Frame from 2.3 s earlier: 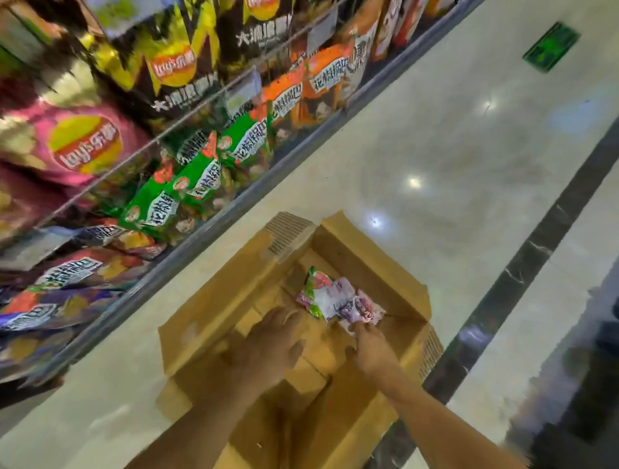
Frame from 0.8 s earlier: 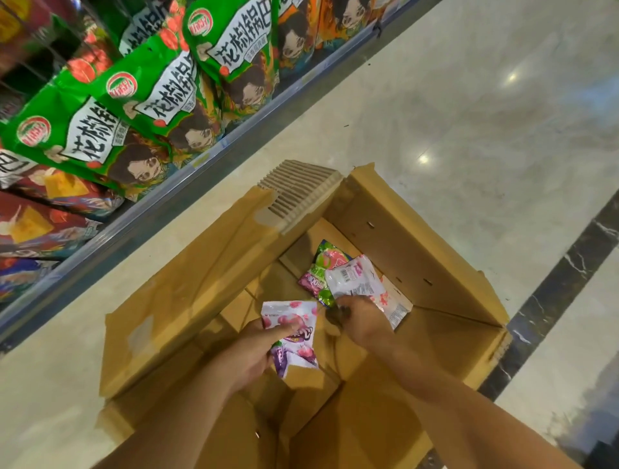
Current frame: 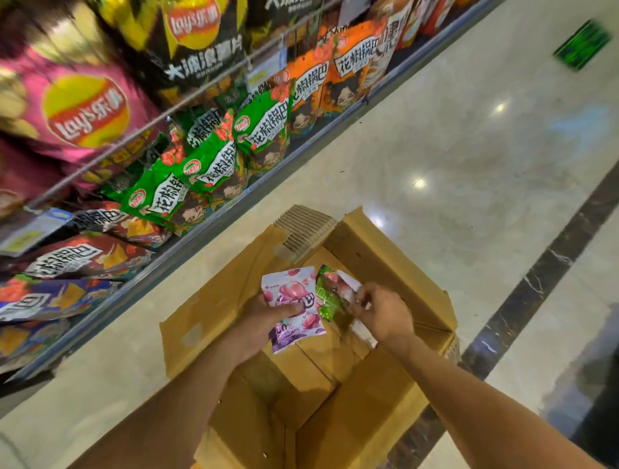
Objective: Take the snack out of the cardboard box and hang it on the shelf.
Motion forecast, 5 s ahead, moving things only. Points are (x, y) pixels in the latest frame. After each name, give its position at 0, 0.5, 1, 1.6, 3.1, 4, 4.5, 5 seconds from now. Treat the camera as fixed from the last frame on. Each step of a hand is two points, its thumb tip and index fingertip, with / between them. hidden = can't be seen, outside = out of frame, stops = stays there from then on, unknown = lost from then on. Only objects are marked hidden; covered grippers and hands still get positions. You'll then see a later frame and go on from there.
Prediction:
purple and white grape candy pouch: (293, 308) (234, 180) hidden hidden hidden hidden hidden hidden
purple and white grape candy pouch: (348, 290) (490, 211) hidden hidden hidden hidden hidden hidden
left hand: (304, 310)/(298, 299) (193, 184)/(199, 130) unknown
right hand: (354, 306)/(358, 305) (533, 213)/(530, 166) unknown

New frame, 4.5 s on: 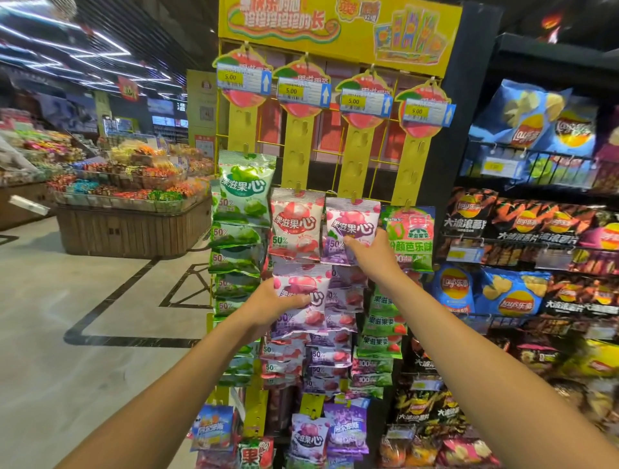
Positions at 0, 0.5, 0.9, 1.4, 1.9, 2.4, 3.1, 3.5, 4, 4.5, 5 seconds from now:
purple and white grape candy pouch: (302, 300) (306, 280) (334, 225) (353, 181) (348, 204) (342, 204) (324, 206) (324, 206) hidden hidden hidden
purple and white grape candy pouch: (350, 230) (349, 244) (349, 244) (349, 244) (349, 244) (349, 244) (349, 244) (349, 244) hidden hidden hidden
left hand: (319, 297)/(309, 285) (316, 281)/(317, 269) (348, 225)/(346, 217) (355, 190)/(341, 186) (345, 212)/(328, 197) (351, 218)/(327, 200) (463, 310)/(450, 271) outside/(600, 379) outside outside outside
right hand: (345, 232)/(367, 232) (356, 248)/(373, 244) (356, 222)/(360, 222) (369, 173)/(372, 187) (366, 206)/(369, 215) (371, 210)/(375, 213) (499, 305)/(502, 291) outside outside outside outside

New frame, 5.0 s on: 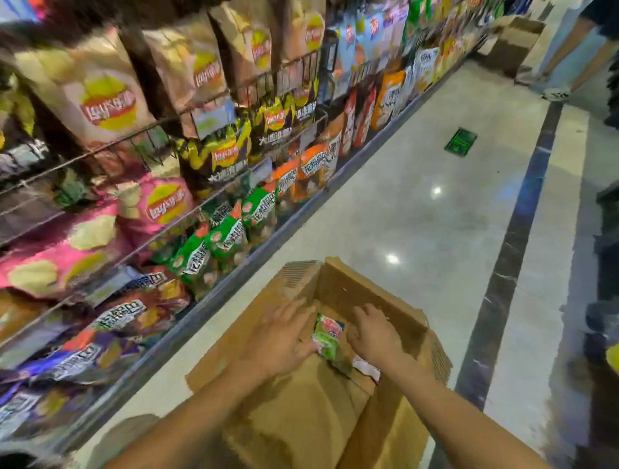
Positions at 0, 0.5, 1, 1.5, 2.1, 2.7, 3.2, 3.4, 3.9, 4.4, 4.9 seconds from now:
green and pink guava candy pouch: (328, 337) (323, 335) (324, 326) (310, 333) (301, 319) (286, 300) (227, 97) outside hidden hidden hidden
pink and white peach candy pouch: (367, 367) (367, 367) (367, 367) (367, 367) (369, 351) (351, 346) (354, 105) hidden hidden hidden hidden
left hand: (318, 340)/(313, 302) (293, 319)/(299, 318) (297, 318)/(298, 323) (315, 332)/(315, 331) (303, 332)/(303, 320) (287, 310)/(289, 297) (231, 101)/(229, 91) outside unknown
right hand: (349, 329)/(352, 312) (327, 349)/(329, 340) (327, 337)/(330, 337) (333, 326)/(333, 330) (357, 368)/(369, 350) (350, 332)/(357, 330) (398, 100)/(388, 97) outside unknown

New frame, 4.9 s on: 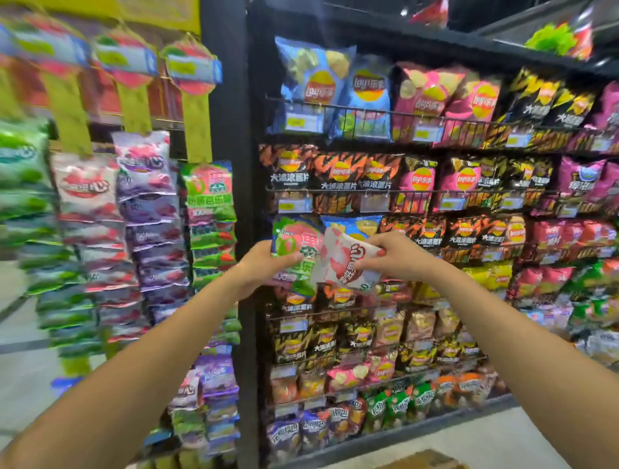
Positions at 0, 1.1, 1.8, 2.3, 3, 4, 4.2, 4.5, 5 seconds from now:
green and pink guava candy pouch: (296, 255) (30, 229) (18, 239) (17, 243) (88, 192) (198, 152) (200, 160) (202, 167) (202, 167)
pink and white peach candy pouch: (349, 260) (70, 152) (84, 152) (76, 158) stops
left hand: (298, 255)/(297, 255) (45, 225)/(38, 237) (34, 235)/(39, 241) (34, 238)/(32, 250) (104, 187)/(102, 198) (174, 159)/(175, 145) (175, 168)/(177, 156) (178, 177)/(179, 165) (197, 192)/(192, 171)
right hand: (350, 261)/(367, 265) (84, 154)/(87, 158) (93, 158)/(92, 159) (90, 170)/(88, 178) (125, 183)/(127, 187) (216, 154)/(226, 153) (218, 161)/(228, 159) (218, 168)/(228, 167) (241, 182)/(252, 176)

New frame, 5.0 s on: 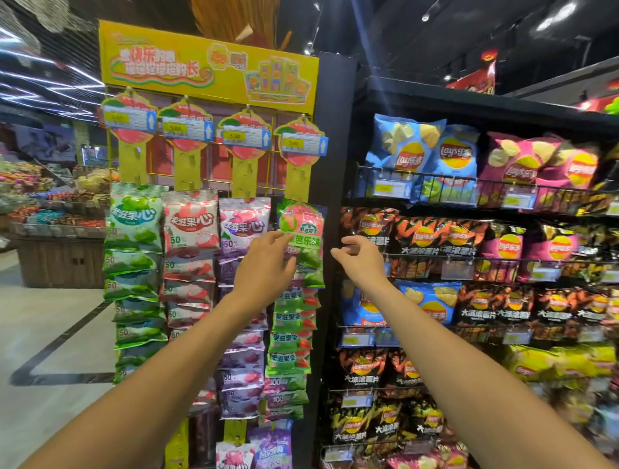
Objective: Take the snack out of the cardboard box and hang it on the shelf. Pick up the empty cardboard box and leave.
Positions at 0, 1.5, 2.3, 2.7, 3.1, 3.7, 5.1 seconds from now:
left hand: (296, 260)/(291, 238) outside outside outside outside outside outside
right hand: (336, 250)/(345, 243) outside outside outside outside outside outside

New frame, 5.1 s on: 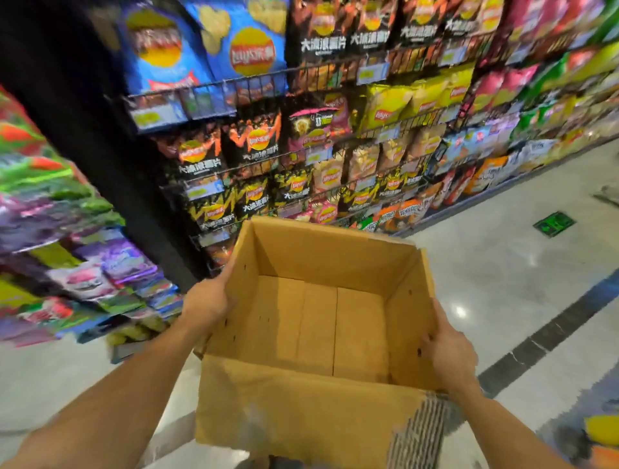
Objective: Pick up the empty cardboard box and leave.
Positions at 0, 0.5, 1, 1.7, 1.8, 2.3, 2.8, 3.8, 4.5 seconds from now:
open brown cardboard box: (324, 329) (208, 418) outside hidden hidden hidden hidden hidden hidden
left hand: (235, 297)/(234, 251) outside unknown
right hand: (427, 328)/(441, 296) (309, 332)/(302, 291) outside unknown

